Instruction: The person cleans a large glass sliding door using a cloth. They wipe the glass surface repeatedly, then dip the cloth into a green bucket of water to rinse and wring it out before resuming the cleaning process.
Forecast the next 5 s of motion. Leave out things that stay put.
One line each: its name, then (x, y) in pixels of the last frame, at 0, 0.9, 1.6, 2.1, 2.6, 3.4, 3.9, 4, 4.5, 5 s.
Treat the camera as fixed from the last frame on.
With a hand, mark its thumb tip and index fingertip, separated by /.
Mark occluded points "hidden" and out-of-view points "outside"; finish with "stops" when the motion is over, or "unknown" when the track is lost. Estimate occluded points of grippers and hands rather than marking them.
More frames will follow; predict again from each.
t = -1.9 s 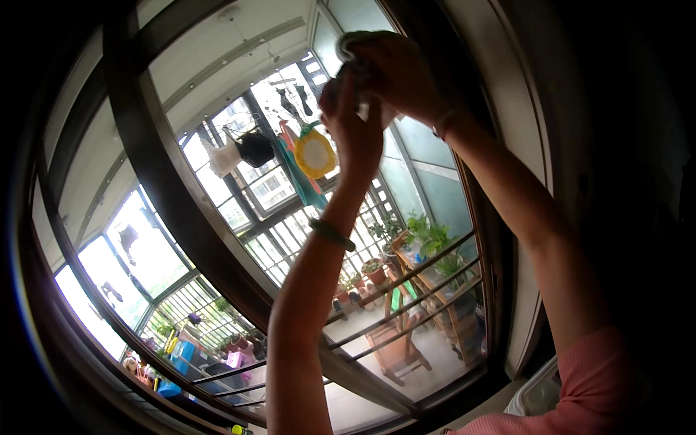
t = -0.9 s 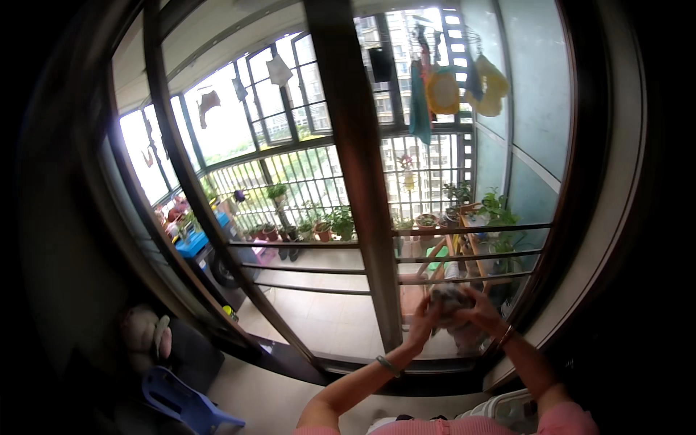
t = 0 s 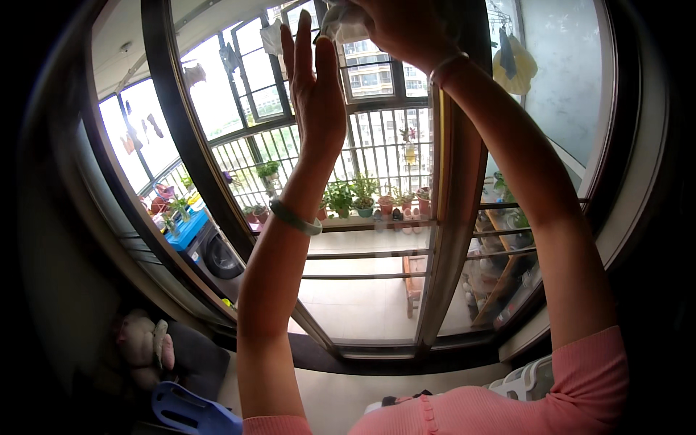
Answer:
grey-green cleaning cloth: (346, 22) (406, 318) (329, 22) (344, 196) (377, 323) (286, 28) (355, 263) (371, 296) (259, 115) (251, 103)
left hand: (329, 42)/(306, 15) (386, 298)/(374, 282) (263, 56)/(235, 30) (348, 212)/(337, 185) (356, 278)/(345, 255) (238, 109)/(216, 85) (314, 249)/(297, 227) (328, 269)/(314, 249) (228, 136)/(211, 104) (196, 130)/(181, 107)
right hand: (367, 8)/outside (402, 317)/(391, 308) outside (341, 226)/(331, 205) (368, 313)/(360, 302) (258, 12)/outside (335, 280)/(325, 271) (357, 312)/(350, 311) (236, 127)/(221, 120) (217, 72)/(197, 54)

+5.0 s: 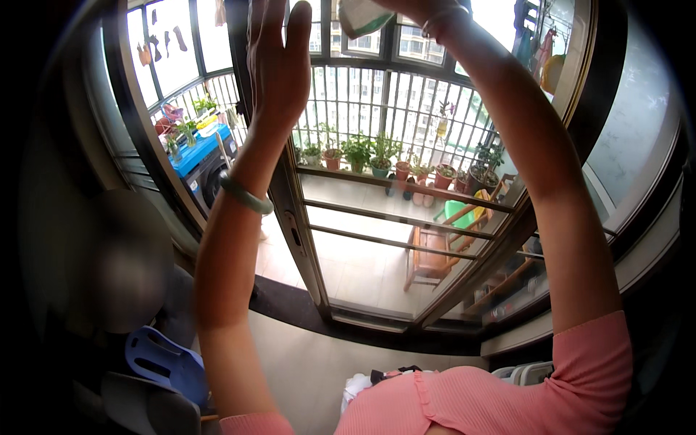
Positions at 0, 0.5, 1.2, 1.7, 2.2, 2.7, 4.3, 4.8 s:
grey-green cleaning cloth: (364, 15) (324, 202) (449, 199) (474, 178) (492, 162) (428, 281) (438, 281) (437, 262)
left hand: (293, 14)/outside (325, 217)/(302, 196) (442, 165)/(435, 120) unknown
right hand: outside (323, 228)/(310, 209) (432, 209)/(423, 183) outside (480, 202)/(476, 186) (433, 302)/(422, 300) (444, 298)/(436, 298) (451, 283)/(443, 285)

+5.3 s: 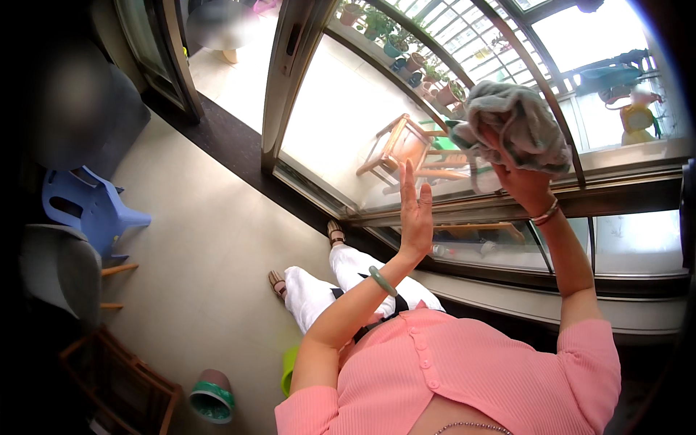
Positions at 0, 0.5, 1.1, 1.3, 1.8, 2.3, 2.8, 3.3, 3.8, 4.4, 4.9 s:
grey-green cleaning cloth: (511, 125) (389, 102) (350, 144) (405, 88) (332, 98) (468, 74) (366, 94) (591, 5) (473, 103) hidden (621, 86)
left hand: (428, 186)/(409, 160) (386, 173)/(369, 154) (346, 178)/(330, 166) (365, 165)/(347, 150) (350, 167)/(336, 154) (408, 156)/(386, 123) (389, 148)/(362, 122) (543, 132)/(550, 69) (471, 119)/(441, 63) unknown
right hand: (490, 156)/(481, 132) (381, 131)/(369, 118) (345, 162)/(348, 150) (408, 109)/(402, 95) (337, 127)/(332, 120) (469, 97)/(449, 79) (365, 118)/(362, 109) (573, 27)/outside (446, 127)/(440, 111) unknown

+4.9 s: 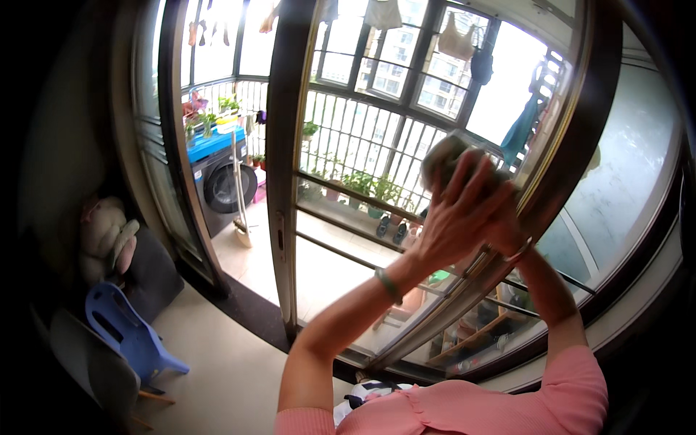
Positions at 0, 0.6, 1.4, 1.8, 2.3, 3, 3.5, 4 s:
grey-green cleaning cloth: (457, 169) (373, 117) outside (349, 35) (378, 209) outside (453, 221) (525, 66)
left hand: (496, 218)/(502, 181) (369, 137)/(350, 103) (461, 35)/outside (327, 114)/(305, 89) (367, 204)/(352, 175) (368, 98)/(351, 60) (455, 230)/(459, 197) (511, 165)/(522, 127)
right hand: (464, 204)/(464, 175) (355, 134)/(353, 120) outside (331, 46)/(328, 37) (361, 219)/(358, 213) outside (440, 222)/(446, 196) (523, 72)/(509, 49)

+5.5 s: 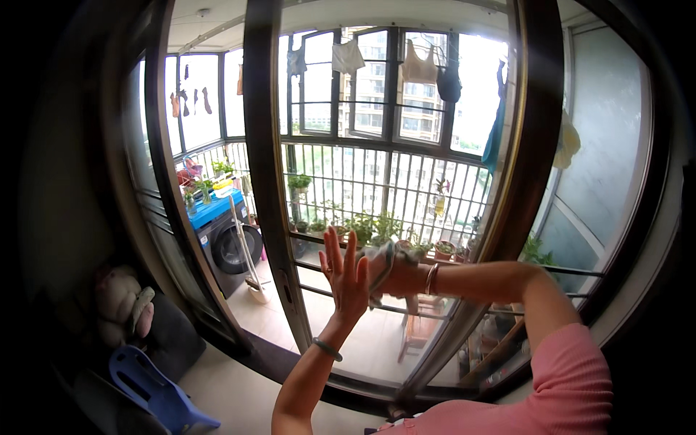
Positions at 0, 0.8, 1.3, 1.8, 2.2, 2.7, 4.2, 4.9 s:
grey-green cleaning cloth: (387, 268) (326, 68) (396, 269) (427, 294) (449, 312) (481, 97) (535, 262) (545, 103)
right hand: (378, 286)/(369, 276) (301, 70)/(290, 54) (384, 287)/(379, 279) (482, 55)/(472, 34) (424, 324)/(425, 302) (490, 57)/(472, 26) (510, 277)/(521, 255) (543, 62)/(545, 45)

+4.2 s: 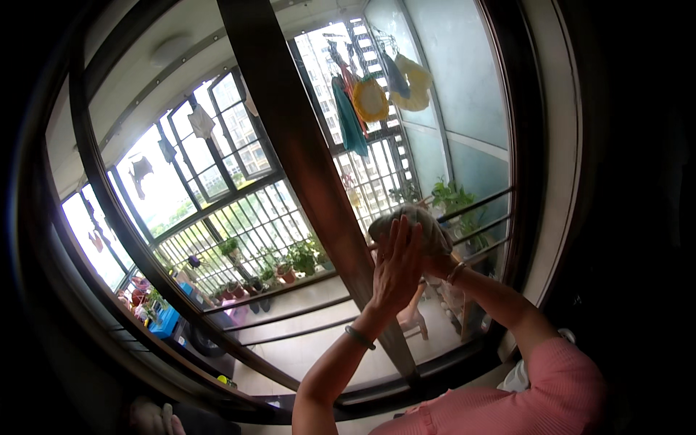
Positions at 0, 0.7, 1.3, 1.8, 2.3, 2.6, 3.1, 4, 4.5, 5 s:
grey-green cleaning cloth: (413, 226) (326, 79) (426, 265) (388, 187) (359, 155) (321, 65) (384, 213) (432, 219) (385, 8) (450, 222)
left hand: (421, 259)/(417, 224) (361, 186)/(346, 149) (422, 225)/(404, 184) (388, 202)/(387, 163) (364, 203)/(369, 160) (346, 190)/(350, 149) (372, 198)/(353, 165) (427, 199)/(424, 165) (421, 88)/(411, 49) (455, 202)/(456, 166)
right hand: (405, 249)/(403, 224) (299, 44)/(294, 26) (410, 226)/(397, 215) (396, 238)/(392, 208) (364, 183)/(356, 159) (317, 34)/(309, 20) (383, 231)/(376, 229) (424, 225)/(420, 217) (374, 11)/(371, 2) (439, 216)/(434, 200)

